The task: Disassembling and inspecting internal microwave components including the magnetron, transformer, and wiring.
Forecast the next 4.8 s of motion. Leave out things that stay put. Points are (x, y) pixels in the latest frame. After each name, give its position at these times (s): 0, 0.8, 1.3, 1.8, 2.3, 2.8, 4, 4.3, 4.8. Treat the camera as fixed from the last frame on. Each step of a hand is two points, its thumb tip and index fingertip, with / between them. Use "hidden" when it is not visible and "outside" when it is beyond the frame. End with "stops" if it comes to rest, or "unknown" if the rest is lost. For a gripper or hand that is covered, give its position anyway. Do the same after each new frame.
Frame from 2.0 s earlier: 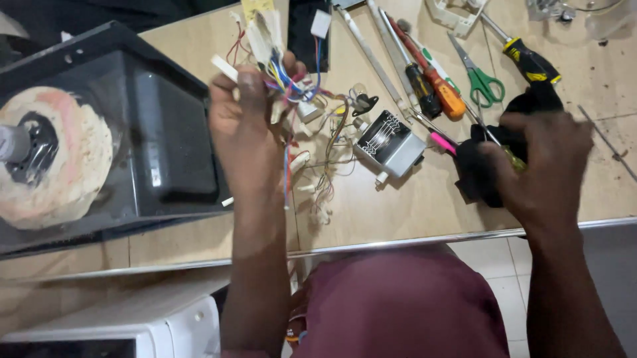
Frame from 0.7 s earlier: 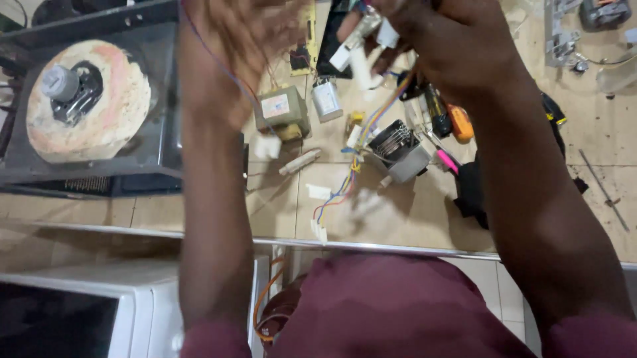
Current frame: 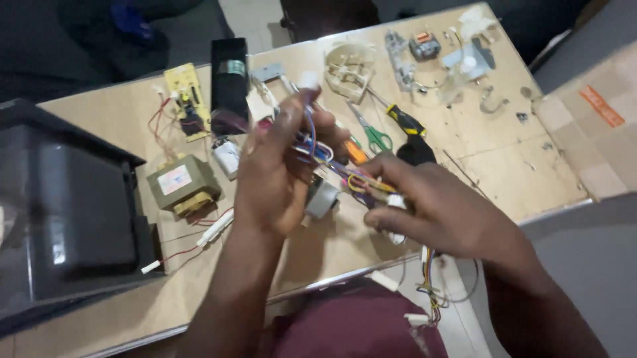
multicolored wiring harness: (353, 179) (378, 105) (376, 102) (370, 115) (369, 120) (381, 124) (370, 124) stops
gray finned magnetron: (320, 199) (320, 199) (320, 199) (320, 199) (320, 199) (320, 199) (304, 190) (302, 191) (303, 230)
left hand: (292, 108)/(317, 92) outside (345, 55)/(326, 49) (311, 72)/(327, 53) (347, 28)/(342, 35) (381, 13)/(378, 49) (278, 279)/(282, 271) (249, 250)/(249, 234) (306, 258)/(291, 209)
right hand: (365, 216)/(358, 188) (448, 208)/(410, 182) (437, 150)/(418, 147) (410, 173)/(410, 161) (403, 180)/(404, 167) (401, 179)/(404, 169) (307, 231)/(311, 160) (308, 210)/(322, 154) (316, 258)/(331, 205)

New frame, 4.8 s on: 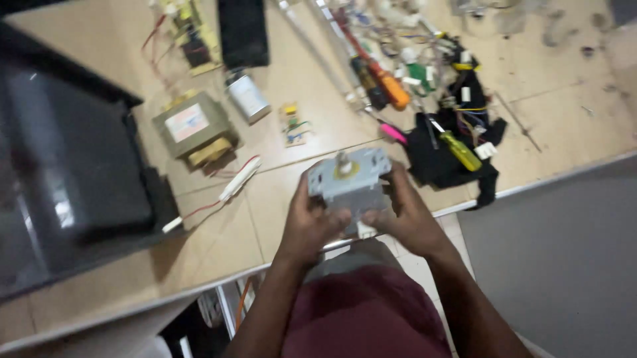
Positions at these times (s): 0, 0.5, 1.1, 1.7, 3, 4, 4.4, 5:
gray finned magnetron: (348, 187) (364, 172) (358, 184) (348, 188) (348, 183) (334, 184) (338, 184) (354, 176)
left hand: (355, 218)/(330, 162) (382, 204)/(337, 167) (355, 234)/(330, 170) (310, 209)/(313, 163) (388, 225)/(305, 173) (387, 230)/(292, 179) (380, 230)/(296, 173) (381, 226)/(324, 167)
right hand: (363, 218)/(375, 157) (347, 204)/(378, 150) (377, 181)/(366, 166) (348, 179)/(350, 154) (459, 194)/(459, 180) (367, 198)/(370, 187) (406, 205)/(412, 204) (635, 131)/outside

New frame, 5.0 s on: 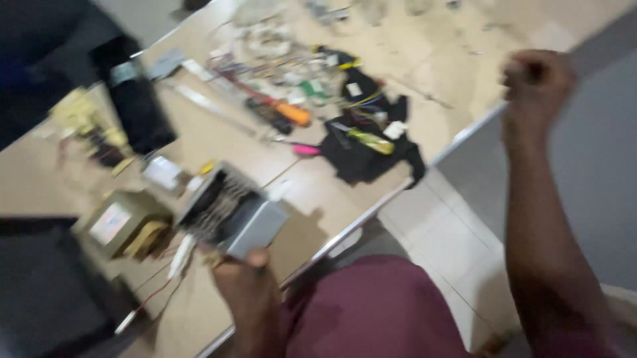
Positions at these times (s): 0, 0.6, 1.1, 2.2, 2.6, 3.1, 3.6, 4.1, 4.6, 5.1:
gray finned magnetron: (231, 214) (250, 212) (272, 201) (285, 211) (279, 206) (262, 208) (252, 212) (252, 216) (260, 214) (265, 217)
left hand: (266, 250)/(228, 210) (276, 236)/(225, 213) (291, 224)/(276, 211) (240, 230)/(267, 217) (316, 264)/(248, 193) (241, 245)/(248, 202) (233, 254)/(234, 203) (230, 267)/(230, 201) (240, 261)/(243, 206) (259, 268)/(234, 211)
right hand: (510, 56)/(518, 59) (461, 41)/(458, 45) (426, 166)/(422, 162) (316, 185)/(289, 183) (309, 184)/(289, 177) (299, 197)/(281, 161) (302, 209)/(292, 185) (296, 207)/(298, 210) (301, 205)/(302, 208) (318, 234)/(316, 217)

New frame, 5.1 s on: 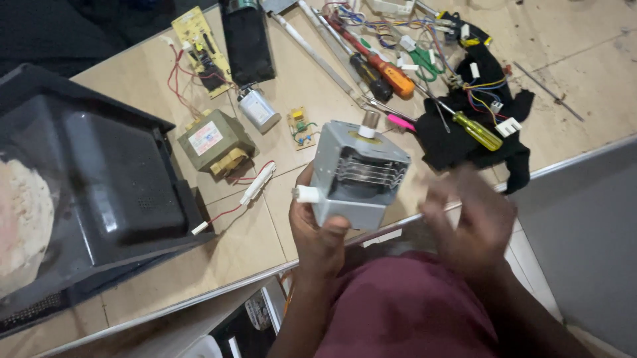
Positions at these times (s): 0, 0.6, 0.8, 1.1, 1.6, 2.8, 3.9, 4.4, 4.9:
gray finned magnetron: (358, 176) (337, 175) (311, 164) (308, 160) (360, 195) (341, 172) (329, 160) (337, 182) (338, 180)
screwdriver with translucent yellow handle: (463, 120) (463, 120) (463, 120) (463, 120) (463, 120) (463, 120) hidden (529, 179) (454, 193)
left hand: (346, 223)/(323, 161) (346, 224)/(285, 171) (310, 210)/(271, 158) (295, 204)/(294, 155) (313, 186)/(358, 166) (366, 192)/(289, 152) (357, 182)/(275, 135) (311, 186)/(313, 160) (325, 194)/(312, 151)
right hand: (408, 210)/(408, 192) (373, 239)/(374, 207) (461, 228)/(436, 236) (412, 206)/(402, 199) (402, 233)/(358, 150) (423, 163)/(434, 127) unknown

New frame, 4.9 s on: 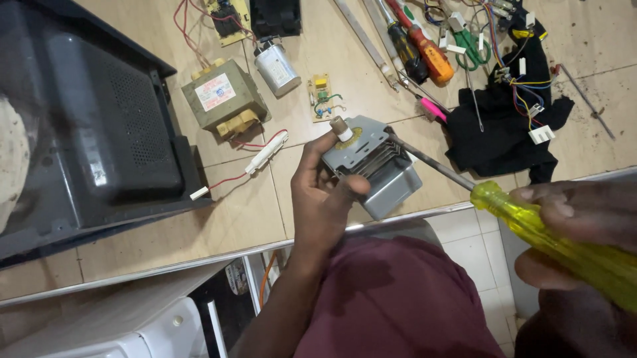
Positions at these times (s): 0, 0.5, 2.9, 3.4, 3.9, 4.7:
gray finned magnetron: (371, 166) (377, 162) (380, 162) (377, 149) (360, 143) (342, 141)
screwdriver with translucent yellow handle: (493, 199) (480, 179) hidden hidden (500, 180) hidden
left hand: (361, 181)/(341, 128) (356, 168)/(340, 130) (363, 161)/(354, 126) (358, 170)/(345, 116) (346, 146)/(328, 110) (315, 160)/(309, 114)
right hand: (557, 230)/(547, 216) (454, 223)/(485, 173) unknown

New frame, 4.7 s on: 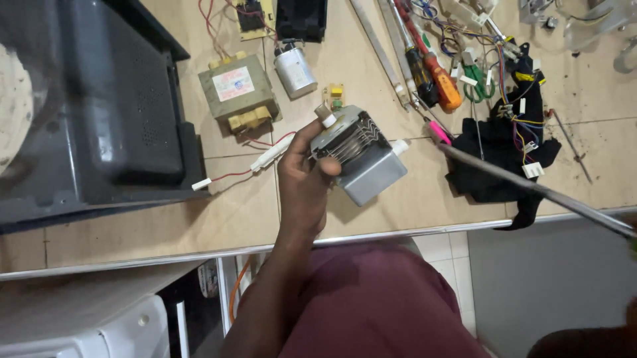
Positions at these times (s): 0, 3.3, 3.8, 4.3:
gray finned magnetron: (358, 154) (368, 170) (348, 157) (357, 160)
screwdriver with translucent yellow handle: hidden hidden (511, 238) (414, 170)
left hand: (334, 169)/(325, 124) (333, 176)/(347, 128) (307, 169)/(324, 120) (318, 171)/(331, 119)

